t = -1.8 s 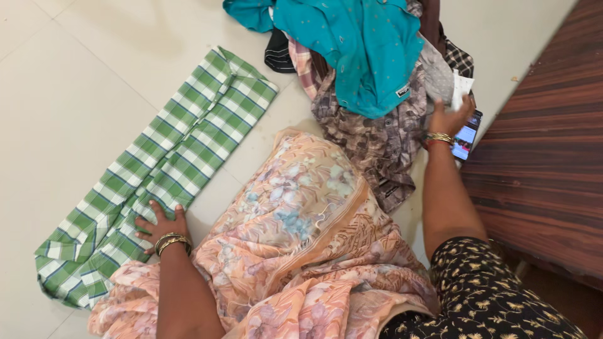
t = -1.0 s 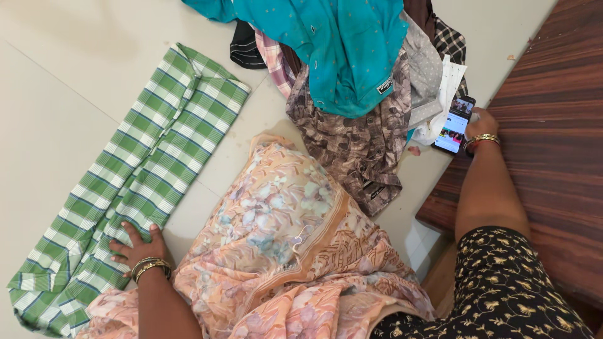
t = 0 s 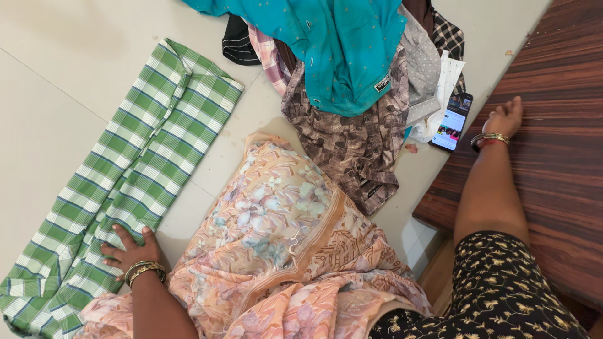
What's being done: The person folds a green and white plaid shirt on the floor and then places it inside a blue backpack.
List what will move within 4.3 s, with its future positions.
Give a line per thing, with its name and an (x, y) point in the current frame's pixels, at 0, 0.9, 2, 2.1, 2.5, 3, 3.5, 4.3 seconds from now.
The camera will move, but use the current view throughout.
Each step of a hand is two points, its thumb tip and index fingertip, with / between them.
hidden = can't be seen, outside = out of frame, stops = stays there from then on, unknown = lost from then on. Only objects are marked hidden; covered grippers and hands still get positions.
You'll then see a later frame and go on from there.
left hand: (146, 227)/(115, 226) (141, 227)/(105, 231) (133, 223)/(97, 231) (134, 223)/(98, 231) (135, 224)/(99, 232) (134, 225)/(97, 234) (140, 222)/(105, 230) (121, 211)/(91, 212)
right hand: (496, 108)/(525, 88) (286, 108)/(281, 97) (465, 122)/(466, 108) (466, 122)/(467, 108) (467, 124)/(470, 108) (472, 118)/(479, 99) (374, 127)/(385, 111) (191, 194)/(162, 184)

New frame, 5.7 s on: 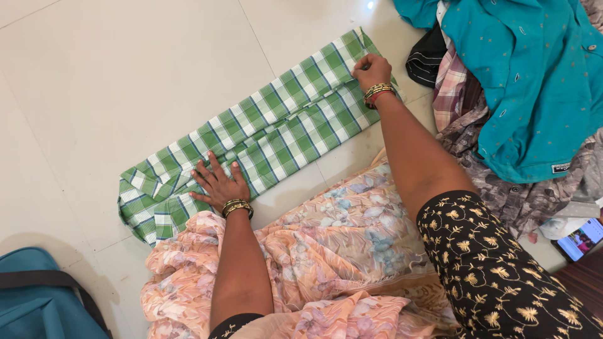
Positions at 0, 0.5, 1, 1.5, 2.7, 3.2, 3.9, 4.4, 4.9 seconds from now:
left hand: (233, 162)/(209, 153) (235, 162)/(211, 151) (238, 156)/(215, 145) (254, 127)/(227, 115) (168, 178)/(160, 169) (159, 224)/(153, 228) (169, 228)/(165, 229) (160, 223)/(158, 226) (160, 220)/(157, 224)
right hand: (353, 73)/(357, 70) (364, 78)/(367, 72) (284, 108)/(287, 85) (264, 132)/(261, 108) stops

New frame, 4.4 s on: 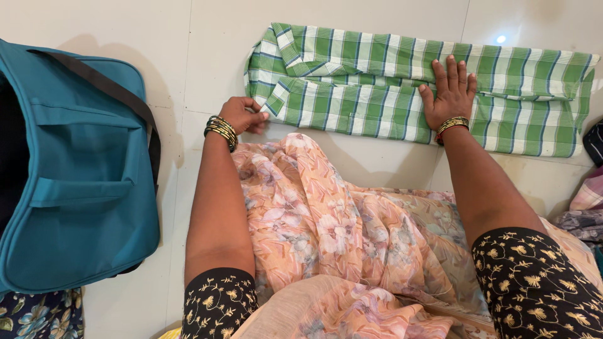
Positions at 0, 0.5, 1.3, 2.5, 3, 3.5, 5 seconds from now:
left hand: (266, 115)/(261, 115) (266, 111)/(261, 114) (264, 119)/(257, 115) (265, 112)/(254, 111) (298, 108)/(298, 103) (294, 120)/(311, 91) (312, 132)/(309, 91)

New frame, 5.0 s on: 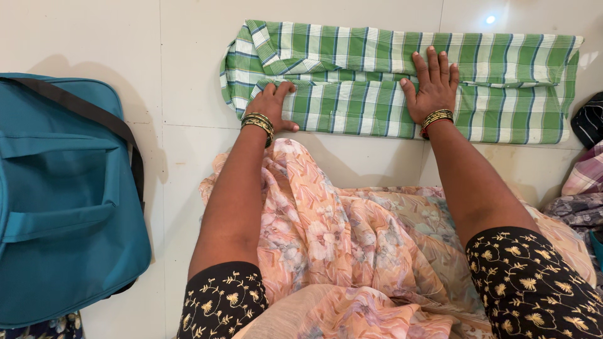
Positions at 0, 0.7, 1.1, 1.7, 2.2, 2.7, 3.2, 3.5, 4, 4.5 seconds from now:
left hand: (297, 133)/(291, 91) (273, 126)/(275, 87) (267, 112)/(268, 98) (287, 110)/(284, 108) (276, 102)/(271, 98) (359, 92)/(356, 60) (359, 94)/(352, 58) (361, 92)/(353, 54) (361, 94)/(352, 57) (359, 96)/(348, 60)

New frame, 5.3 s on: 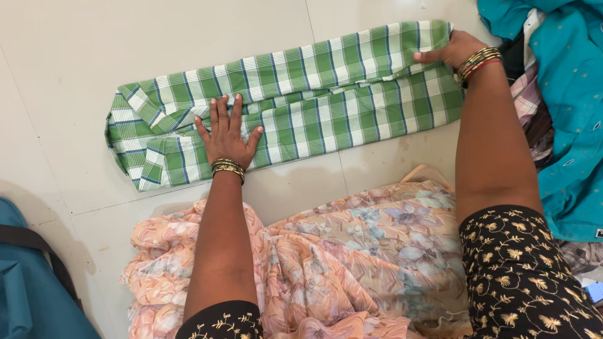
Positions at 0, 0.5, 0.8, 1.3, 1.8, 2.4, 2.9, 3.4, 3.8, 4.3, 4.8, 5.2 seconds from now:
green and white plaid shirt: (287, 102) (237, 114) (236, 114) (236, 114) (236, 114) (236, 114) (236, 114) (236, 114) (236, 114) (236, 114) (233, 109) (283, 72)
right hand: (419, 59)/(431, 42) (311, 64)/(309, 47) (309, 61)/(318, 39) (311, 91)/(321, 49) (281, 146)/(278, 90) (295, 119)/(290, 111) (277, 146)/(279, 101) (296, 134)/(303, 84) (279, 93)/(284, 51) (264, 99)/(264, 54) (270, 146)/(263, 108) (288, 90)/(279, 50)

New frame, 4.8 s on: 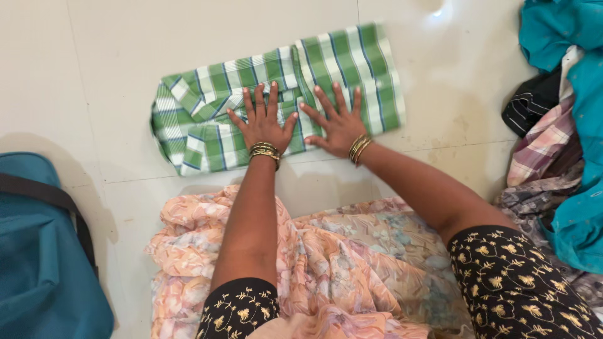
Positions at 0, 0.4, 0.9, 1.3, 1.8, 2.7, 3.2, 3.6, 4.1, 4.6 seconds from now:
green and white plaid shirt: (278, 102) (327, 74) (342, 75) (343, 78) (340, 127) (332, 126) (330, 129) (328, 137) (321, 131) (321, 131)
left hand: (296, 114)/(273, 83) (278, 86)/(261, 81) (280, 145)/(294, 134) (296, 150)/(308, 146) (300, 123)/(288, 125) (306, 161)/(299, 155) (300, 166)/(288, 172) (327, 169)/(313, 149) (348, 178)/(334, 150) (348, 176)/(334, 148)
right hand: (306, 140)/(304, 105) (328, 92)/(326, 54) (406, 147)/(384, 136) (387, 144)/(375, 144) (396, 120)/(389, 118) (377, 154)/(381, 133) (386, 156)/(386, 143) (360, 150)/(359, 142) (340, 146)/(352, 117) (339, 125)/(357, 99)

